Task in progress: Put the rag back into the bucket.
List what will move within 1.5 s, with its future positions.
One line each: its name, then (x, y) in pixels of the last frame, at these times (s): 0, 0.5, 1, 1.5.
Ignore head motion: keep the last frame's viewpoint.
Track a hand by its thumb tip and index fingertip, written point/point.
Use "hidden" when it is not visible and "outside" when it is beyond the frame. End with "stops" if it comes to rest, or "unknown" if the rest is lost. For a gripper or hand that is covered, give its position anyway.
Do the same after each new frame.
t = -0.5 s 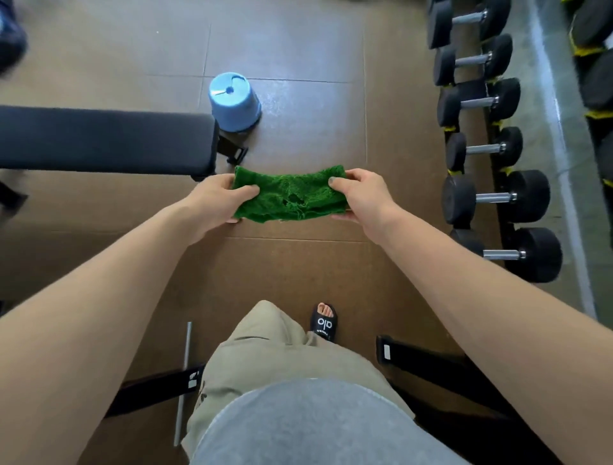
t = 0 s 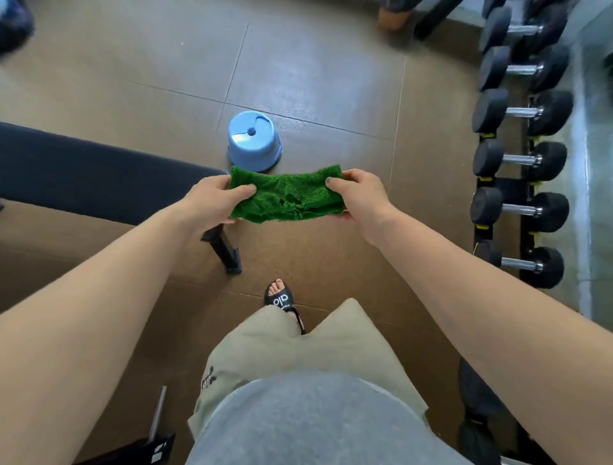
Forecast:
green rag: (286, 196) (262, 77) (255, 85) (252, 129)
left hand: (254, 186)/(257, 184) (235, 75)/(238, 76) (245, 95)/(246, 93) (247, 140)/(246, 140)
right hand: (329, 181)/(328, 181) (287, 58)/(294, 58) (266, 69)/(265, 64) (256, 115)/(253, 112)

